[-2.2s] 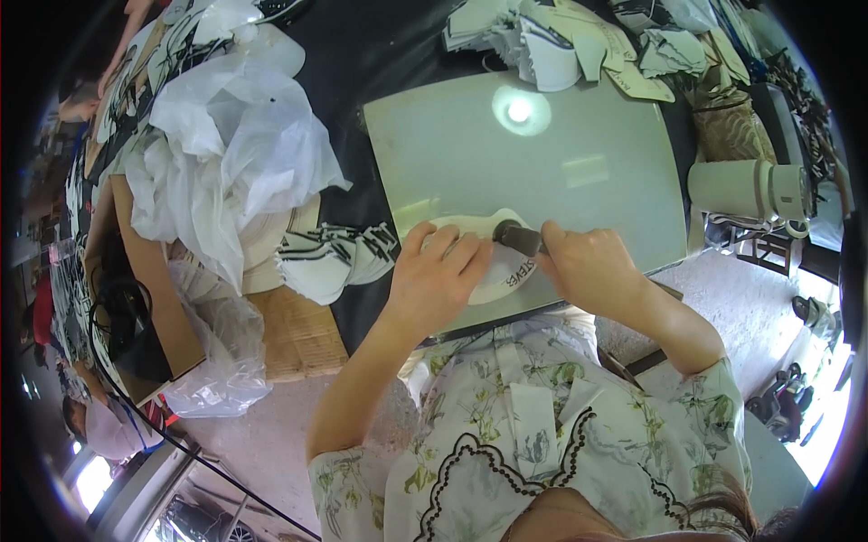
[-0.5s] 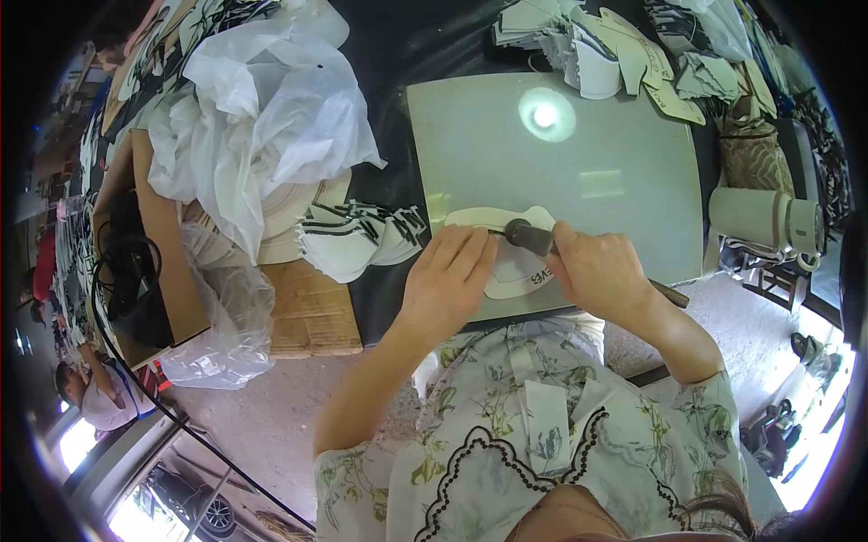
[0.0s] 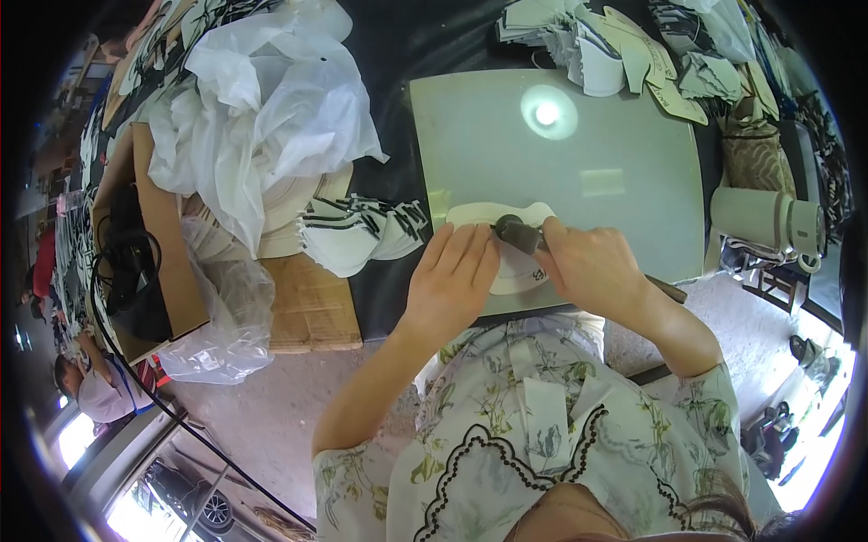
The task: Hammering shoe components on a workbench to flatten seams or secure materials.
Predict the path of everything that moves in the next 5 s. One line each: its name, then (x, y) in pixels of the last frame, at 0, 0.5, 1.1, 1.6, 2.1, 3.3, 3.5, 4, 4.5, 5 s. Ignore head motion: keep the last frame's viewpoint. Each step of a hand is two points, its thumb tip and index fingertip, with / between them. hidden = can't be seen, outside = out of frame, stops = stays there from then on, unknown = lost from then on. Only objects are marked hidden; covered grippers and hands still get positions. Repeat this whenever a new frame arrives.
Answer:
hammer with wooden handle: (536, 240) (533, 240) (532, 232) (531, 223) (534, 209) (573, 209) (568, 209) (577, 194) stops
cream cardboard template with lettering: (505, 248) (500, 249) (505, 249) (504, 249) (505, 249) (523, 224) stops
white shoe piece with black trim: (510, 259) (501, 257) (511, 258) (507, 256) (508, 253) (526, 237) (528, 240) (324, 242) stops
white shoe piece with black trim: (601, 68) (601, 68) (601, 68) (601, 68) (601, 68) (601, 68) (601, 68) (601, 68) (632, 68) (612, 101)
left hand: (482, 265)/(488, 241) (468, 255)/(472, 229) (475, 268)/(477, 250) (475, 268)/(475, 250) (477, 264)/(474, 243) (507, 218)/(502, 212) (496, 228)/(491, 225) (336, 224)/(306, 214) (632, 72)/(634, 44) (617, 109)/(602, 102)
right hand: (537, 252)/(562, 244) (531, 253)/(560, 249) (526, 245)/(555, 238) (522, 241)/(551, 233) (519, 232)/(546, 223) (563, 207)/(560, 233) (561, 206)/(560, 233) (569, 198)/(574, 225) (575, 193)/(570, 216) (575, 196)/(568, 215)

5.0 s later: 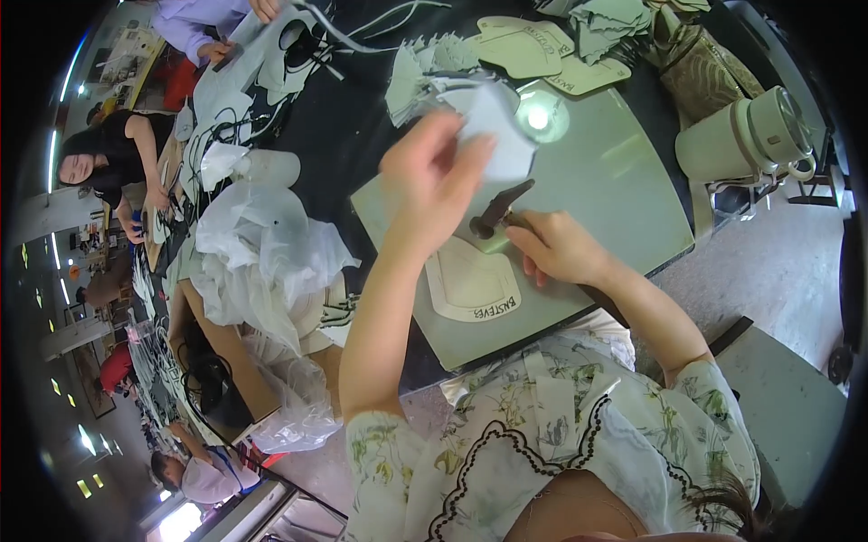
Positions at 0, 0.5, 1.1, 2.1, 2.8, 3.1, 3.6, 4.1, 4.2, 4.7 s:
hammer with wooden handle: (515, 221) (503, 208) (501, 209) (502, 211) (500, 252) (494, 251) (533, 289) (547, 288) (544, 285) (536, 281)
cream cardboard template with lettering: (471, 280) (471, 280) (478, 295) (481, 296) (474, 299) (476, 300) (488, 301) (492, 300) (492, 300) (500, 297)
white shoe piece with black trim: (494, 133) (465, 293) (484, 293) (494, 295) (484, 300) (486, 301) (490, 303) (501, 304) (503, 305) (513, 302)
left hand: (491, 144)/(478, 145) (462, 300)/(452, 303) (480, 297)/(467, 303) (483, 300)/(469, 309) (478, 315)/(463, 327) (485, 316)/(473, 329) (481, 308)/(466, 297) (487, 294)/(491, 284) (489, 297)/(494, 286) (497, 306)/(499, 294)
right hand: (511, 233)/(519, 248) (492, 214)/(502, 237) (491, 218)/(508, 244) (492, 221)/(508, 245) (491, 267)/(509, 273) (488, 266)/(509, 266) (541, 303)/(560, 293) (542, 301)/(569, 295) (541, 297)/(567, 292) (535, 294)/(562, 287)

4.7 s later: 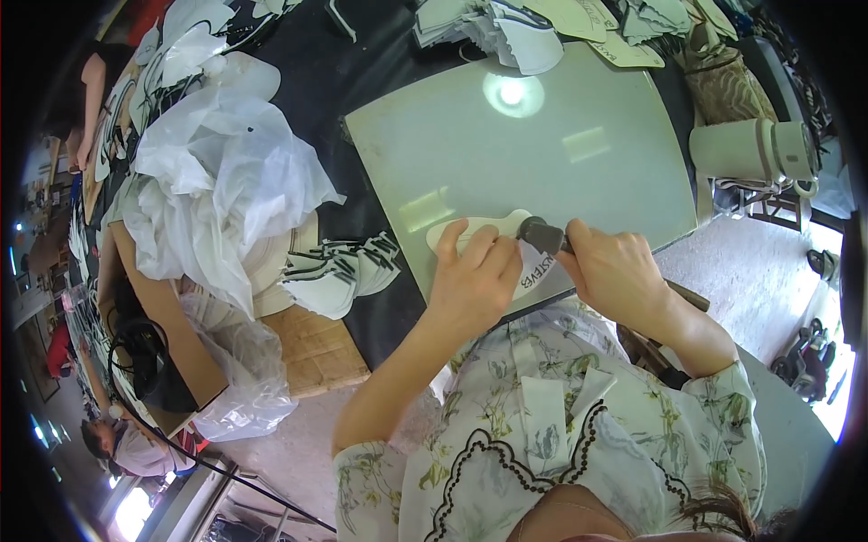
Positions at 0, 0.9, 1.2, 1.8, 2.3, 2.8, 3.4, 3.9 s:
hammer with wooden handle: (559, 241) (551, 245) (554, 255) (542, 253) (541, 247) (525, 251) (529, 244) (511, 246)
cream cardboard template with lettering: (515, 255) (505, 259) (504, 259) (498, 258) (494, 260) stops
white shoe piece with black trim: (523, 263) (510, 268) (510, 270) (505, 271) (502, 270) (489, 271) stops
left hand: (507, 265)/(514, 251) (483, 265)/(497, 248) (484, 269)/(494, 245) (477, 271)/(485, 247) (472, 281)/(478, 255) (463, 271)/(463, 253) (455, 275)/(461, 263) (458, 280)/(461, 263)
right hand: (557, 255)/(586, 251) (551, 257)/(579, 248) (547, 258)/(574, 248) (540, 263)/(568, 253) (530, 259)/(558, 247) (527, 263)/(555, 250) (529, 259)/(554, 244) (514, 259)/(541, 244)

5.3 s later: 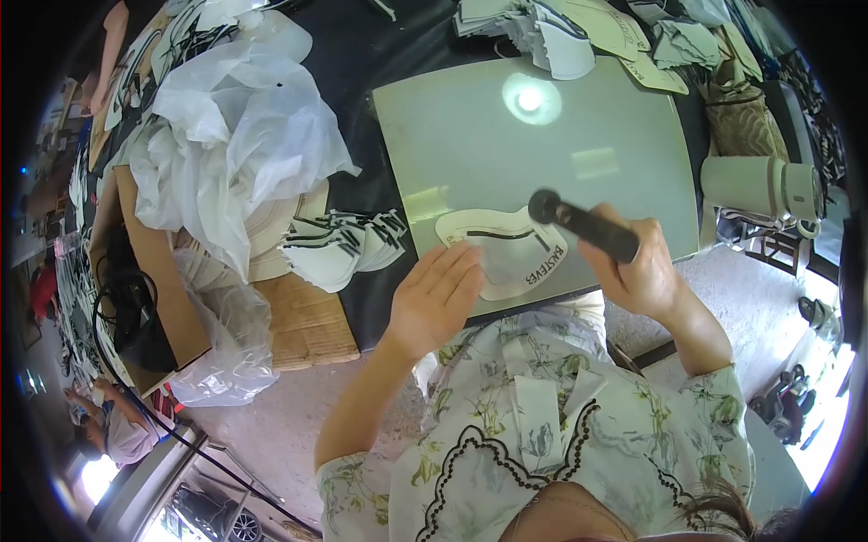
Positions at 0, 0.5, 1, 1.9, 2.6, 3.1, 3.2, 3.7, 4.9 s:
hammer with wooden handle: (597, 230) (571, 206) (554, 196) (558, 181) (562, 182) (568, 161) (564, 160) (561, 163) (545, 202)
cream cardboard template with lettering: (503, 252) (500, 227) (497, 231) (504, 216) (504, 216) (514, 234) (517, 239) (512, 245) (499, 248)
white shoe piece with black trim: (505, 260) (496, 235) (504, 237) (323, 259) stops
white shoe piece with black trim: (567, 51) (567, 51) (567, 51) (567, 51) (580, 57) (500, 233) (504, 238) (508, 253) (502, 251)
left hand: (475, 278)/(478, 268) (459, 236)/(464, 218) (484, 231)/(479, 218) (298, 255)/(279, 255) (553, 59)/(541, 45) (481, 227)/(457, 198) (492, 239)/(465, 199) (509, 254)/(472, 208) (488, 256)/(445, 210)
right hand: (570, 243)/(592, 237) (559, 222)/(569, 235) (545, 199)/(546, 224) (550, 185)/(553, 212) (557, 187)/(553, 210) (559, 161)/(554, 187) (557, 159)/(553, 187) (553, 163)/(548, 189) (537, 212)/(545, 220)

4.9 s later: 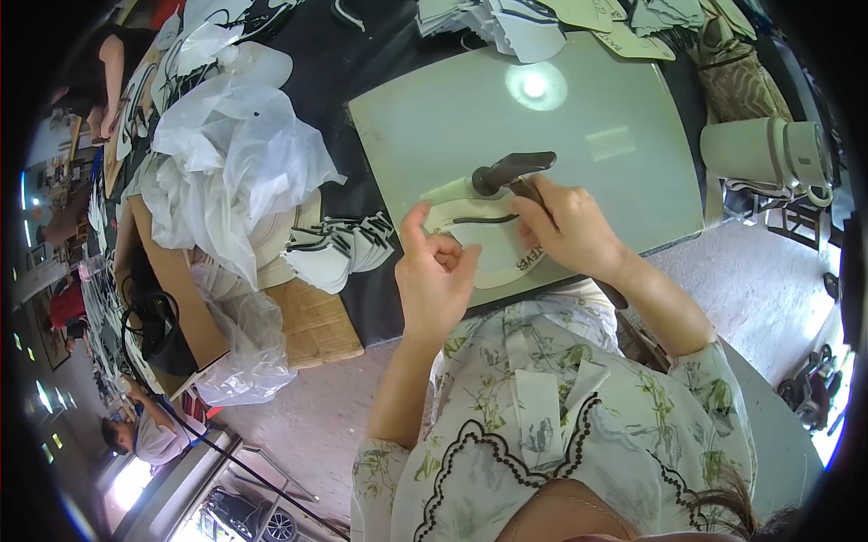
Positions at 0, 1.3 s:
hammer with wooden handle: (526, 191) (554, 241)
white shoe piece with black trim: (487, 244) (504, 251)
left hand: (475, 250)/(429, 209) (488, 235)/(493, 227)
right hand: (517, 202)/(529, 209) (551, 254)/(579, 252)

